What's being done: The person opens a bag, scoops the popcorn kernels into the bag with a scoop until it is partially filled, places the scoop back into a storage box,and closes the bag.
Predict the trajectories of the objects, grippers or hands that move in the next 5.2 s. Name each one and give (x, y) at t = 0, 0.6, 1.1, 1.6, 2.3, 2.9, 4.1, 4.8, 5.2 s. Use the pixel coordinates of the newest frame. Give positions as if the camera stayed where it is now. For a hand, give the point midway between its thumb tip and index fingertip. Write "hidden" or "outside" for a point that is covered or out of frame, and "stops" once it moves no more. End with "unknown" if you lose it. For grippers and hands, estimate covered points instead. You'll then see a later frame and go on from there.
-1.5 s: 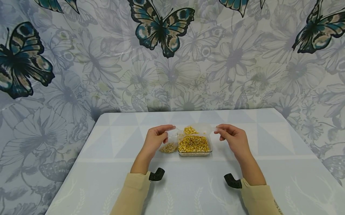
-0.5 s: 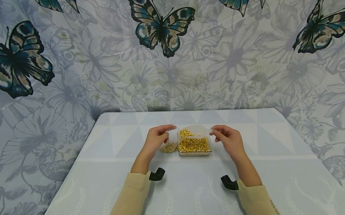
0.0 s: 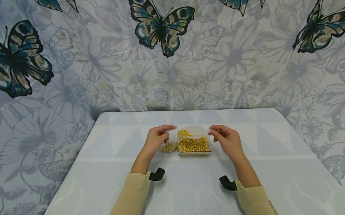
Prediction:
translucent plastic scoop: (192, 131) (192, 132) (192, 132) (193, 132) (193, 131) (193, 131) (197, 129) (201, 130) (202, 131)
left hand: (171, 131) (172, 131) (172, 131) (172, 130) (171, 130) (171, 131) (167, 128) stops
right hand: (211, 130) (211, 130) (211, 129) (212, 129) (213, 128) (213, 128) (216, 126) stops

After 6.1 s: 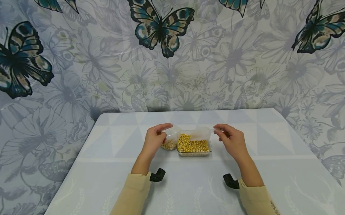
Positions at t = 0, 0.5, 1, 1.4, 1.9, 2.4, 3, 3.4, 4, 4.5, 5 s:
translucent plastic scoop: (202, 134) (204, 135) (206, 135) (204, 136) (203, 138) (202, 139) (201, 140) (200, 140) stops
right hand: (215, 130) (218, 130) (220, 130) (218, 132) (216, 134) (215, 136) (214, 137) (212, 139) stops

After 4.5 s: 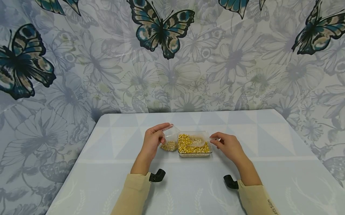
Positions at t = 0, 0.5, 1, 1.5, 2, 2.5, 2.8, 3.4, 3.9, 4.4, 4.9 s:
translucent plastic scoop: (199, 142) (199, 142) (199, 142) (199, 142) (199, 142) (198, 141) (198, 140) (199, 138) (199, 136) (201, 134) (201, 131)
right hand: (211, 141) (211, 141) (211, 141) (212, 141) (213, 140) (214, 139) (214, 138) (215, 137) (216, 136) (218, 134) (219, 133)

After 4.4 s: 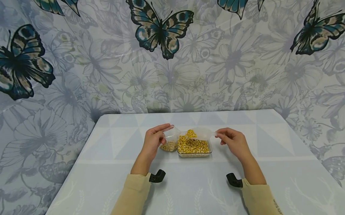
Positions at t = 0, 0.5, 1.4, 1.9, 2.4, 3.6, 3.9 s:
translucent plastic scoop: (201, 134) (200, 131) (198, 130) (196, 132) (194, 133) stops
left hand: (166, 130) (167, 129) (170, 132) (172, 132) stops
right hand: (217, 134) (218, 133) (218, 131) (215, 132) (213, 133) stops

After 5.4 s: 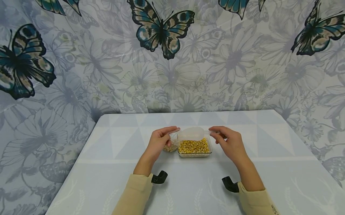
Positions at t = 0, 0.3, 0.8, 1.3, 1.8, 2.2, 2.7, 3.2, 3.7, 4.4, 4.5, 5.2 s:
translucent plastic scoop: (192, 134) (192, 134) (192, 134) (195, 134) (197, 134) (199, 134) (203, 135) (206, 138) (208, 140) (204, 141) (203, 141) (199, 142)
right hand: (211, 133) (210, 134) (210, 136) (213, 135) (216, 134) (217, 134) (220, 134) (221, 135) (224, 134) (219, 136) (218, 137) (213, 140)

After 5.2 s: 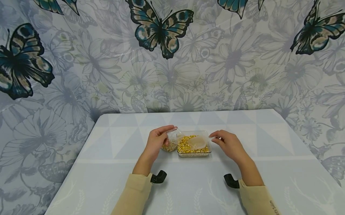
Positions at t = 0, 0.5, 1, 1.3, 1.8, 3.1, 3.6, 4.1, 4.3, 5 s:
right hand: (212, 140) (210, 141) (209, 142) (209, 142) (209, 141) (211, 140) (213, 139) (214, 138) (214, 138) (216, 134)

